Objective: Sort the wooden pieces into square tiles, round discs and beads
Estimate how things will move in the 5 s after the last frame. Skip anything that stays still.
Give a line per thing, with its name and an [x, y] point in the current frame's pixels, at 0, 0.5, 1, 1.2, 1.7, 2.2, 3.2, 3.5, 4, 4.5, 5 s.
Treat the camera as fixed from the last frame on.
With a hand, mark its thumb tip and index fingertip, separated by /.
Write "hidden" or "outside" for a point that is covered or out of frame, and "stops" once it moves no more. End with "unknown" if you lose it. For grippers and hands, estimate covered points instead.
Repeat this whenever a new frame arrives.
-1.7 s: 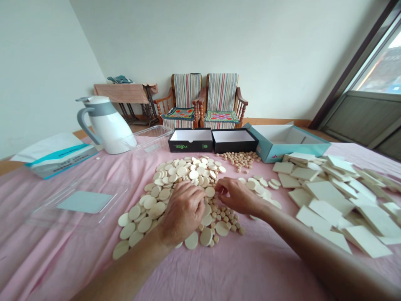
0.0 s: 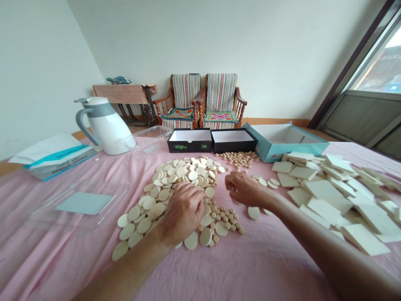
left hand: [202, 199]/[209, 201] [202, 199]/[209, 201] [202, 198]/[208, 200] [201, 197]/[208, 199] [203, 186]/[208, 185] [210, 182]/[212, 179] [201, 188]/[207, 183] [217, 232]/[222, 228] [204, 225]/[212, 226] [205, 224]/[217, 223] [199, 222]/[210, 223]
right hand: [236, 191]/[229, 192] [235, 173]/[226, 175] [224, 173]/[219, 168] [228, 173]/[223, 175] [246, 184]/[242, 184] [237, 197]/[233, 202] [245, 204]/[238, 207] [242, 215]/[236, 215] [235, 213]/[231, 216] [244, 188]/[238, 189] [211, 162]/[211, 158]

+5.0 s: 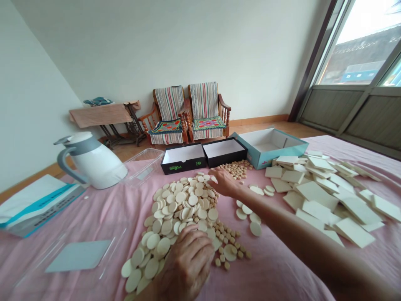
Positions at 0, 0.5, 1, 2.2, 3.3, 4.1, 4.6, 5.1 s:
round wooden disc: [270, 189] [270, 189] [270, 189] [270, 189] [270, 189] [270, 187] [270, 199] hidden
left hand: [210, 255]/[220, 254] [202, 244]/[211, 233] [198, 238]/[200, 215] [202, 238]/[208, 225] stops
right hand: [209, 181]/[208, 176] [197, 185]/[199, 179] [179, 208]/[171, 202] [219, 191]/[216, 189] [229, 198]/[222, 198] [272, 189]/[259, 184] [274, 200]/[265, 199] [247, 201]/[237, 199]

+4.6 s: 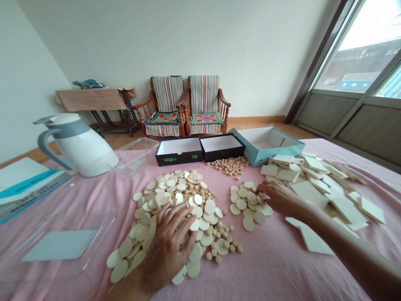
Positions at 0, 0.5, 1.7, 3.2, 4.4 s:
left hand: [194, 228]/[201, 219] [193, 230]/[200, 219] [192, 229]/[199, 221] [181, 218]/[186, 207] [181, 219]/[186, 208]
right hand: [268, 197]/[259, 195] [242, 197]/[232, 195] [217, 195]/[211, 195] [222, 172]/[218, 176] [214, 189]/[210, 190]

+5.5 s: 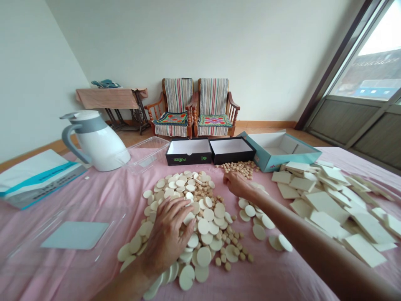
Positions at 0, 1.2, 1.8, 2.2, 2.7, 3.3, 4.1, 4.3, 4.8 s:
right hand: [231, 181]/[225, 182] [222, 197]/[216, 198] [222, 186]/[217, 184] [220, 192]/[214, 191] [230, 202]/[225, 198] [256, 197]/[252, 200] [241, 206]/[234, 207] [245, 181]/[238, 180] [246, 234]/[241, 235]

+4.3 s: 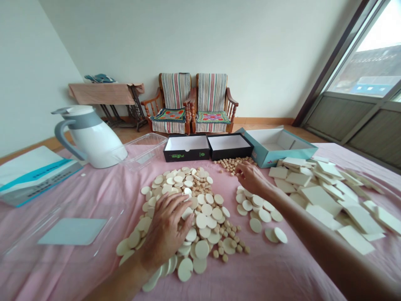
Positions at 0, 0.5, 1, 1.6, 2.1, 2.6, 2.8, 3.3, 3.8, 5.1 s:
handful of small wooden beads: hidden hidden hidden hidden [240, 243] [240, 243] [240, 243] [236, 231] [229, 224] [235, 209]
right hand: [243, 176]/[236, 175] [244, 227]/[239, 229] [245, 170]/[240, 171] [251, 174]/[244, 175] [259, 185]/[254, 187] [245, 217]/[244, 219] [248, 251]/[239, 234] [238, 227]/[236, 228] [234, 228]/[227, 221] [239, 207]/[234, 209]

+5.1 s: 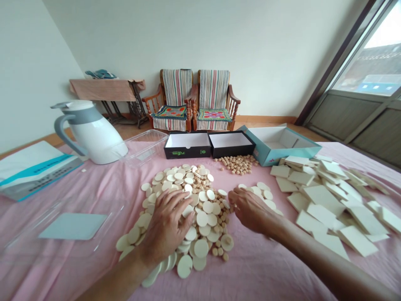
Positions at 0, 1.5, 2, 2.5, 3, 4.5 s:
handful of small wooden beads: [236, 207] [249, 172] [243, 165] stops
round wooden disc: [222, 192] [222, 192] [222, 192] [222, 192] [222, 193] [238, 193]
right hand: [239, 204]/[234, 207] [252, 178]/[246, 177] [246, 179]/[240, 178] [246, 165]/[242, 164] [230, 197]/[221, 192] [236, 195]/[229, 195]

